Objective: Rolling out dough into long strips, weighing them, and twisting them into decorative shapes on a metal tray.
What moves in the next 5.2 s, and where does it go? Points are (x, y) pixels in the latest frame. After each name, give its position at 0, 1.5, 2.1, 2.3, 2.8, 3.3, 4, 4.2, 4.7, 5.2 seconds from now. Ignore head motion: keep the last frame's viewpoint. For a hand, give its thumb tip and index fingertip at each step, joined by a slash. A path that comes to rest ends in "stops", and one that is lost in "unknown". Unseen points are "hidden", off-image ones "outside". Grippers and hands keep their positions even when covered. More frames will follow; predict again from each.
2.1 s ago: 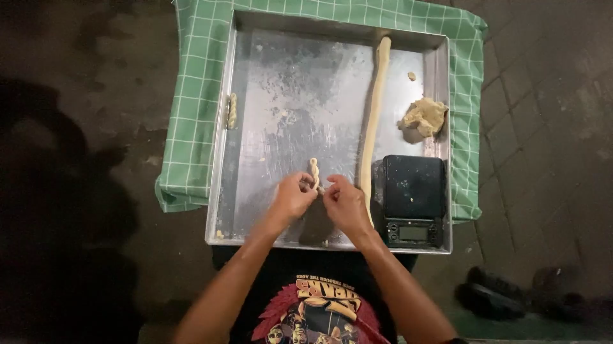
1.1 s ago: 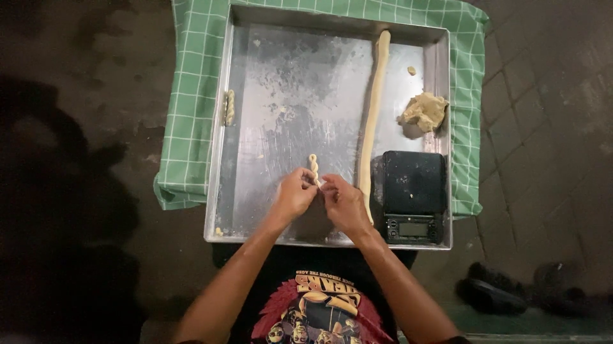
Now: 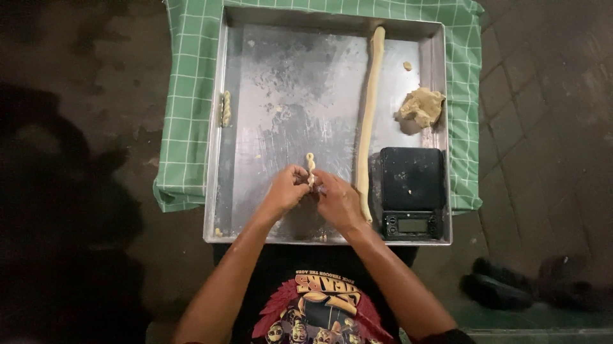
left hand: (306, 187)/(305, 176) (316, 201)/(309, 189) (310, 196)/(307, 190) (310, 194)/(308, 191) (309, 191)/(309, 190) (308, 160)/(309, 154) (317, 163)/(314, 150) (312, 197)/(307, 188) (309, 194)/(306, 188) (313, 194)/(307, 193)
right hand: (323, 193)/(313, 174) (301, 158)/(314, 157) (315, 152)/(309, 151) (320, 150)/(314, 149) (315, 150)/(314, 149) (323, 152)/(321, 149) (324, 182)/(326, 180) (323, 144)/(321, 142) (317, 151)/(316, 147) (315, 153)/(315, 150)

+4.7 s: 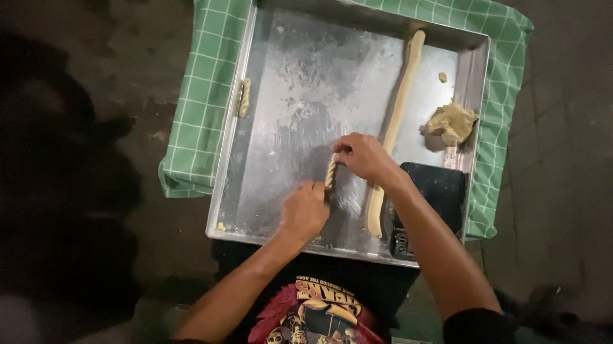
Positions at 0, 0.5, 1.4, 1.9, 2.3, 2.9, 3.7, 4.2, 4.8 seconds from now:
twisted dough strip: (330, 171) (330, 171) (331, 173) (288, 134) (255, 103) (251, 97) (250, 95) (252, 101) (252, 101)
left hand: (321, 201)/(318, 193) (324, 200)/(318, 199) (321, 198)/(318, 197) (280, 153)/(277, 155) (252, 122)/(251, 131) (247, 117)/(247, 127) (247, 122)/(246, 132) (248, 146)/(251, 143) (332, 202)/(324, 212)
right hand: (335, 157)/(334, 153) (333, 159)/(333, 156) (337, 167)/(339, 161) (298, 122)/(298, 117) (256, 87)/(256, 81) (253, 79)/(250, 75) (267, 76)/(258, 69) (369, 194)/(368, 181) (373, 239)/(379, 229)

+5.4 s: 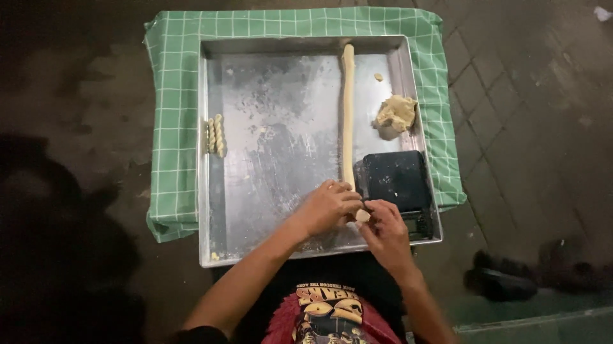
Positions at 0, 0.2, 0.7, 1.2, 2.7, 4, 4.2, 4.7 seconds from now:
small dough piece: (362, 216) (362, 215) (363, 217) (367, 218) (332, 197) (316, 205) (316, 202) (313, 207)
left hand: (355, 215)/(360, 207) (355, 215)/(358, 208) (357, 214)/(356, 209) (359, 215)/(355, 210) (321, 194)/(320, 191) (320, 205)/(324, 189) (316, 206)/(312, 175) (312, 195)/(316, 197)
right hand: (360, 223)/(368, 204) (360, 220)/(358, 207) (360, 217)/(358, 214) (368, 220)/(367, 216) (334, 203)/(330, 193) (314, 203)/(317, 194) (316, 204)/(315, 193) (308, 207)/(308, 202)

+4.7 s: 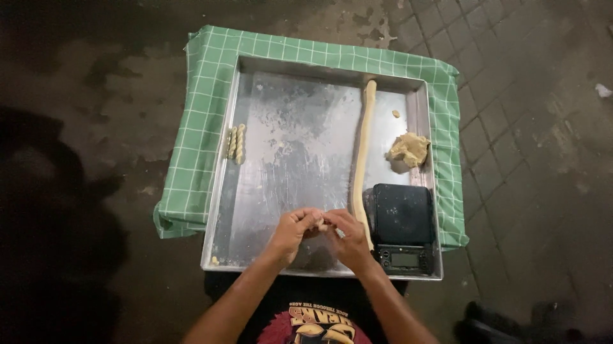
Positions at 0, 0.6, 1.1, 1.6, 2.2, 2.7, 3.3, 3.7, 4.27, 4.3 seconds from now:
left hand: (320, 213)/(323, 215) (328, 218)/(336, 225) (320, 216)/(327, 223) (330, 223)/(337, 215) (334, 223)/(335, 232) (327, 215)/(338, 223) (333, 226)/(342, 232) (332, 229)/(338, 225) (326, 215)/(331, 230) (327, 215)/(332, 231)
right hand: (317, 223)/(318, 218) (323, 224)/(325, 217) (323, 225)/(325, 222) (329, 225)/(333, 221) (322, 231)/(328, 213) (326, 223)/(325, 214) (331, 223)/(330, 224) (328, 223)/(326, 219) stops

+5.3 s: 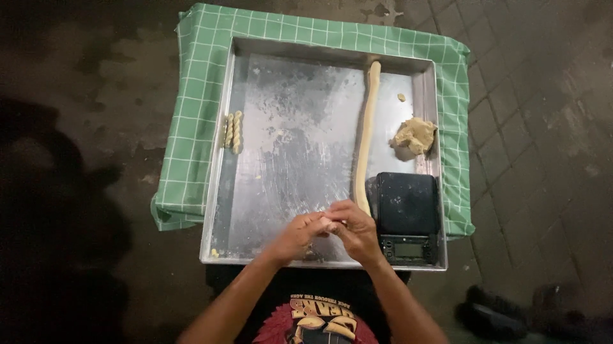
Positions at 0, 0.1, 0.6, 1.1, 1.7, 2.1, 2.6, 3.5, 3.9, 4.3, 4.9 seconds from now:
small dough piece: (328, 224) (328, 221) (327, 224) (330, 214) (327, 224) (325, 220) (325, 232) (327, 229) (323, 229) (330, 239) (322, 226)
left hand: (332, 217)/(339, 224) (338, 219)/(347, 218) (328, 214)/(330, 229) (335, 212)/(341, 212) (331, 221)/(341, 226) (325, 216)/(336, 223) (336, 234)/(330, 248) (328, 222)/(344, 231) (330, 227)/(344, 236) (331, 233)/(336, 251) (329, 222)/(340, 227)
right hand: (326, 224)/(325, 216) (334, 217)/(331, 213) (325, 224)/(329, 221) (333, 214)/(332, 208) (325, 225)/(325, 216) (326, 225)/(321, 217) (325, 240)/(327, 226) (329, 227)/(329, 218) (329, 231)/(325, 222) (327, 240)/(331, 228) (325, 238)/(329, 220)

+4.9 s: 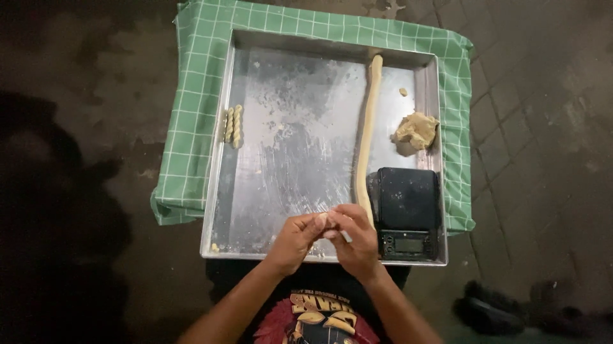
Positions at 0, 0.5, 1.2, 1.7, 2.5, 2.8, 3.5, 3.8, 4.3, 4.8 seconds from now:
small dough piece: (323, 220) (329, 228) (329, 229) (329, 226) (327, 223) (331, 230) (332, 228) (329, 234) (328, 226) (326, 226)
left hand: (330, 216)/(341, 221) (338, 229)/(345, 237) (339, 228)/(336, 242) (330, 219)/(343, 229) (326, 215)/(335, 230) (340, 228)/(334, 245) (335, 220)/(336, 240) (340, 233)/(339, 248) (334, 223)/(336, 242) (328, 225)/(338, 240)
right hand: (326, 231)/(330, 214) (328, 235)/(327, 222) (327, 235)/(328, 213) (325, 232)/(328, 221) (325, 228)/(328, 215) (326, 237)/(325, 219) (327, 234)/(332, 225) (329, 241)/(328, 229) (327, 234)/(330, 229) (322, 236)/(327, 221)

